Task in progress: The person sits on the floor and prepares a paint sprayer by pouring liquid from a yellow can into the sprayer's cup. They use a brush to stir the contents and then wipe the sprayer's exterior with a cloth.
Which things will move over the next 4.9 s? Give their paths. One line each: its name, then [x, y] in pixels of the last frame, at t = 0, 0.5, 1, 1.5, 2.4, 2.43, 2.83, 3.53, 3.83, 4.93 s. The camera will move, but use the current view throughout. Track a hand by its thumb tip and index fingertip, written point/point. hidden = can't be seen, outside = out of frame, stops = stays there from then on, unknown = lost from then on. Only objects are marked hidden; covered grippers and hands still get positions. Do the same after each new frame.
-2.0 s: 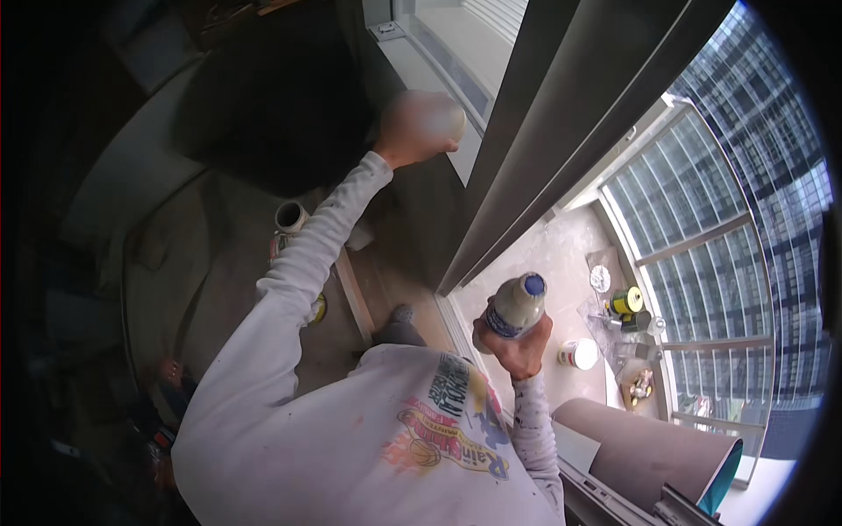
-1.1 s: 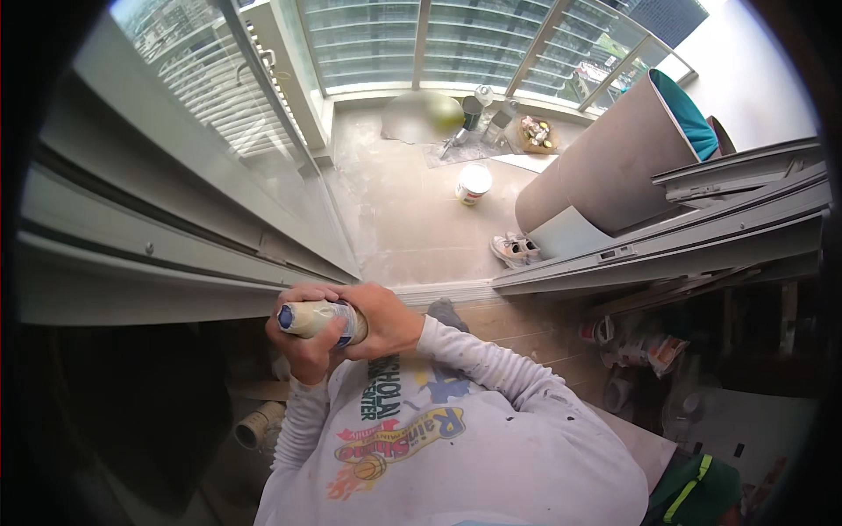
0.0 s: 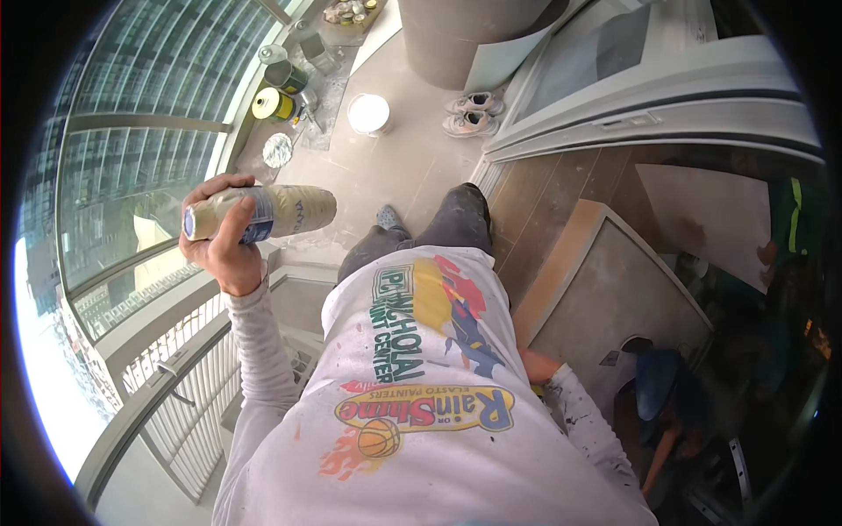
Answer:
plastic bottle with blue label: [261, 213] [220, 217] [210, 169] [216, 98] [243, 45] [250, 36] outside outside outside outside
small white bucket: [368, 114] [368, 114] [368, 114] [368, 114] [368, 114] [368, 114] [368, 114] [377, 131] [373, 135] [369, 128]
left hand: [245, 202]/[227, 181] [210, 209]/[204, 192] [211, 155]/[203, 148] [196, 67]/[196, 71] [220, 81]/[223, 78] [232, 93]/[237, 88] [293, 134]/[298, 132] [393, 132]/[396, 123] [382, 135]/[386, 132] [374, 132]/[375, 131]
right hand: [494, 362]/[490, 352] [443, 346]/[447, 337] [457, 267]/[459, 271] [231, 121]/[226, 82] [234, 60]/[243, 42] [242, 51]/[253, 33] outside outside outside outside

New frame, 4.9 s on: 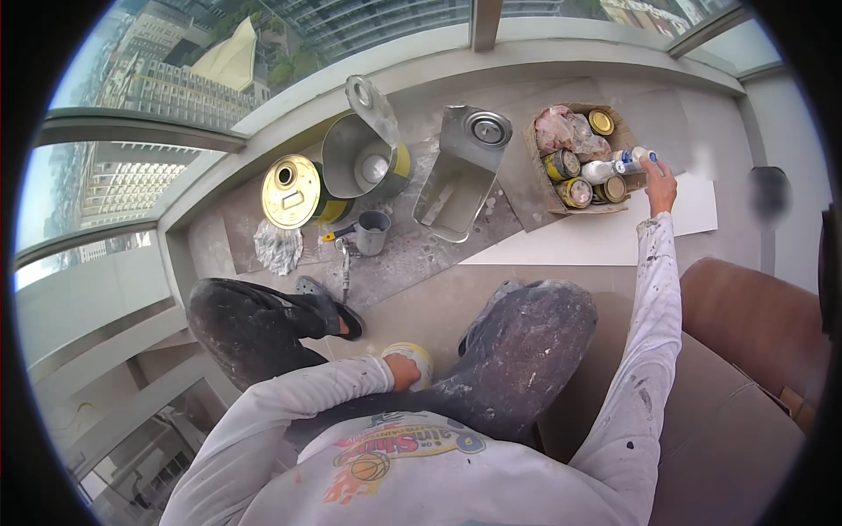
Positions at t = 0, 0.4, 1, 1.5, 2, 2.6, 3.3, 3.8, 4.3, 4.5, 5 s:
small white bucket: [409, 364] [392, 363] stops
metal paint spray gun with cup: [355, 243] [355, 243] [355, 243] [381, 239] [356, 263] [356, 263] [356, 263] [356, 263] [359, 269] [371, 259] [399, 264]
open can with raised cut lid: [363, 155] [363, 155] [363, 155] [363, 155] [363, 155] [376, 153] [375, 184] [297, 225] stops
left hand: [405, 389]/[411, 378] [354, 277]/[348, 247] [181, 213]/[186, 198] [205, 204]/[200, 196] [233, 199]/[225, 190] [224, 200]/[217, 191] [226, 205]/[221, 203] [225, 215]/[217, 202] [224, 196]/[220, 193] [234, 197]/[230, 195] [243, 215]/[237, 206]
right hand: [640, 156]/[654, 159] [653, 108]/[661, 102] [363, 270]/[381, 263] [370, 276]/[384, 272] [390, 270]/[405, 265] [410, 108]/[428, 100] [403, 123]/[420, 109] [387, 286]/[403, 265] [369, 301]/[375, 288] [376, 301]/[385, 286] [401, 289]/[409, 286]

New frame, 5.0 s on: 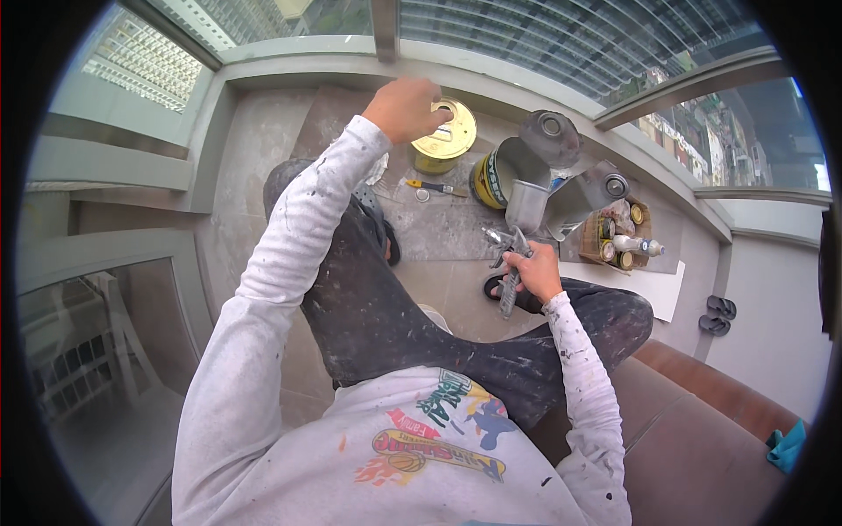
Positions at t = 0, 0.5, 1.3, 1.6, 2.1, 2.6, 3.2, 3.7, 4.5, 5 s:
metal paint spray gun with cup: [516, 235] [533, 222] [519, 209] [524, 204] [551, 214] [527, 219] [533, 197] [533, 196] [516, 198] [513, 201]
yellow can with gold top: [442, 134] [442, 134] [442, 134] [442, 134] [442, 134] [438, 132] [438, 134] [440, 131] [454, 143] [471, 155]
left hand: [448, 115]/[431, 102] [480, 149]/[462, 138] [554, 196]/[536, 170] [554, 196]/[545, 158] [487, 140]/[488, 118] [433, 151]/[445, 134] [433, 156]/[448, 141] [443, 154]/[451, 138] [435, 145]/[464, 155] [464, 154]/[471, 160]
right hand: [508, 255]/[510, 256] [530, 235]/[530, 236] [494, 265]/[515, 240] [492, 245]/[519, 222] [529, 245]/[548, 221] [518, 241]/[532, 217] [549, 194]/[519, 213] [550, 195]/[520, 216] [512, 226]/[524, 217] [508, 232]/[520, 223]

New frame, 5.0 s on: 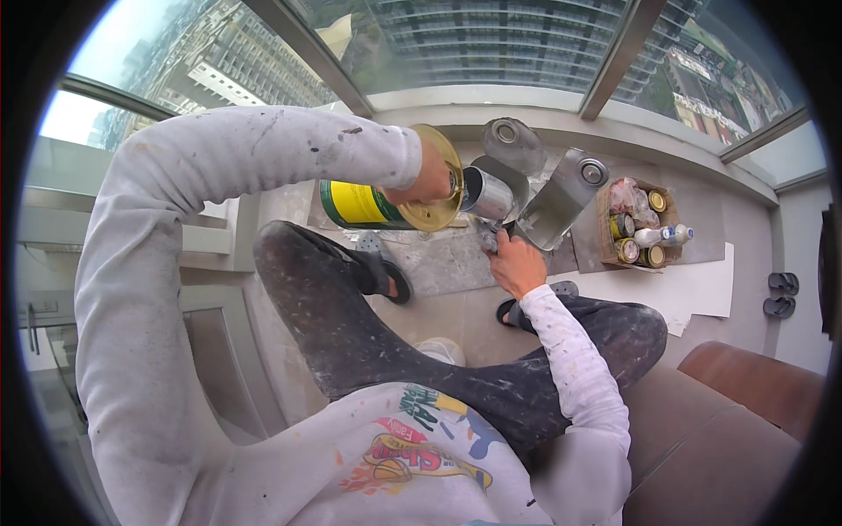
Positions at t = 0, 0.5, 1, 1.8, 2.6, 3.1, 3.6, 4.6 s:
metal paint spray gun with cup: [491, 221] [486, 223] [515, 201] [532, 200] [524, 210] [513, 213] [511, 214] [501, 217]
yellow can with gold top: [397, 188] [405, 183] [397, 172] [384, 172] stops
yellow-handled paintbrush: [424, 221] [424, 221] [424, 221] [450, 222] [437, 212] [470, 149] [486, 144] [469, 161]
left hand: [396, 189]/[407, 192] [397, 183]/[416, 188] [383, 188]/[401, 159] [436, 225]/[437, 222] [427, 215]/[430, 210] [459, 147]/[469, 140] [497, 163]/[499, 148] [491, 173]/[484, 163]
right hand: [488, 252]/[503, 241] [483, 251]/[498, 244] [498, 222]/[509, 221] [511, 219]/[525, 227] [506, 230]/[519, 226] [497, 236]/[510, 222] [491, 236]/[504, 226] [487, 244]/[498, 228]

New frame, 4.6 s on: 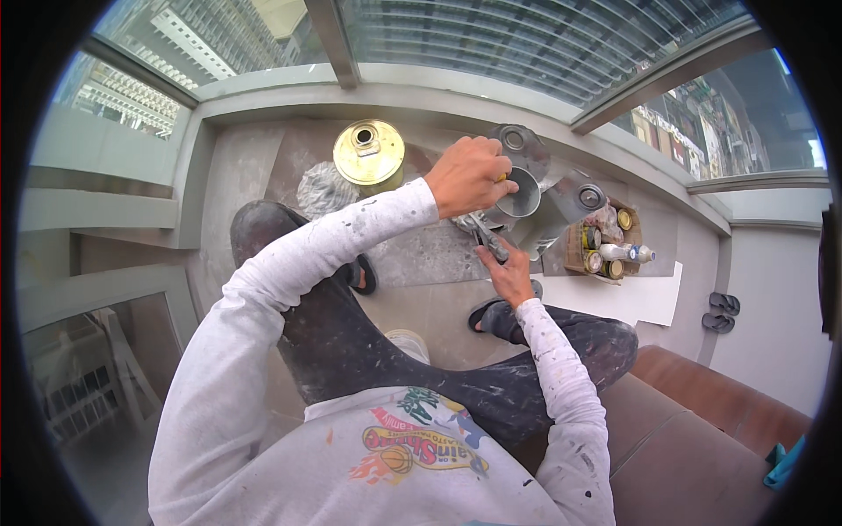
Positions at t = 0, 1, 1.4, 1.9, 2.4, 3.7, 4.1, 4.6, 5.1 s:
metal paint spray gun with cup: [495, 222] [497, 223] [496, 225] [477, 224] [484, 216] [483, 213] [479, 212] [479, 224] [485, 193]
yellow-handled paintbrush: [505, 178] [504, 171] [502, 170] [498, 157] [502, 157] [502, 181] [510, 165] [506, 188] [520, 187]
left hand: [512, 188]/[506, 175] [508, 173]/[506, 159] [513, 176]/[512, 160] [499, 170]/[484, 154] [490, 168]/[483, 154] [482, 180]/[489, 171] [487, 170]/[490, 160] [502, 197]/[509, 173] [490, 216]/[482, 223]
right hand: [478, 249]/[488, 232] [481, 252]/[487, 246] [479, 252]/[485, 237] [471, 255]/[480, 235] [478, 247]/[492, 229] [477, 244]/[488, 231] [473, 247]/[483, 233] [472, 248]/[481, 232] [468, 229]/[479, 210]

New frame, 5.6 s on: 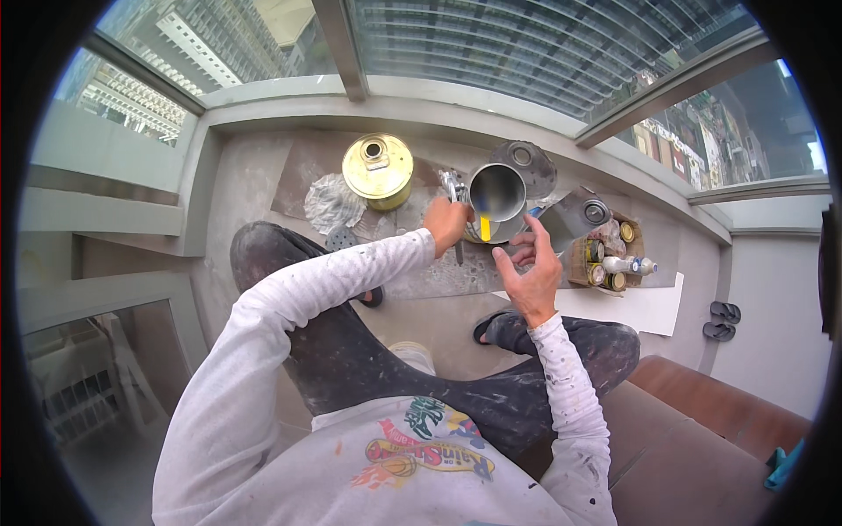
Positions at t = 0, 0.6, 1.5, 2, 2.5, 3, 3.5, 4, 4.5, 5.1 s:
metal paint spray gun with cup: [471, 199] [486, 214] [482, 201] [481, 201] [483, 200] [482, 198] [478, 198] [475, 206] stops
yellow-handled paintbrush: [484, 220] [532, 221] [544, 251] [538, 253] [537, 242] [538, 253] [511, 251] [523, 228] [520, 235] [518, 260]
left hand: [469, 213]/[467, 221] [469, 221]/[454, 223] [466, 206]/[451, 199] [466, 206]/[450, 197] [467, 205]/[451, 199] [468, 203]/[452, 198] [465, 201]/[455, 199] [467, 206]/[456, 206] [463, 206]/[461, 208] [462, 205]/[451, 207]
right hand: [494, 254]/[519, 215] [532, 225]/[543, 216] [546, 252]/[554, 245] [540, 253]/[544, 246] [535, 244]/[544, 238] [540, 255]/[543, 249] [520, 258]/[517, 243] [518, 238]/[519, 227] [521, 248]/[520, 237] [525, 271]/[522, 256]

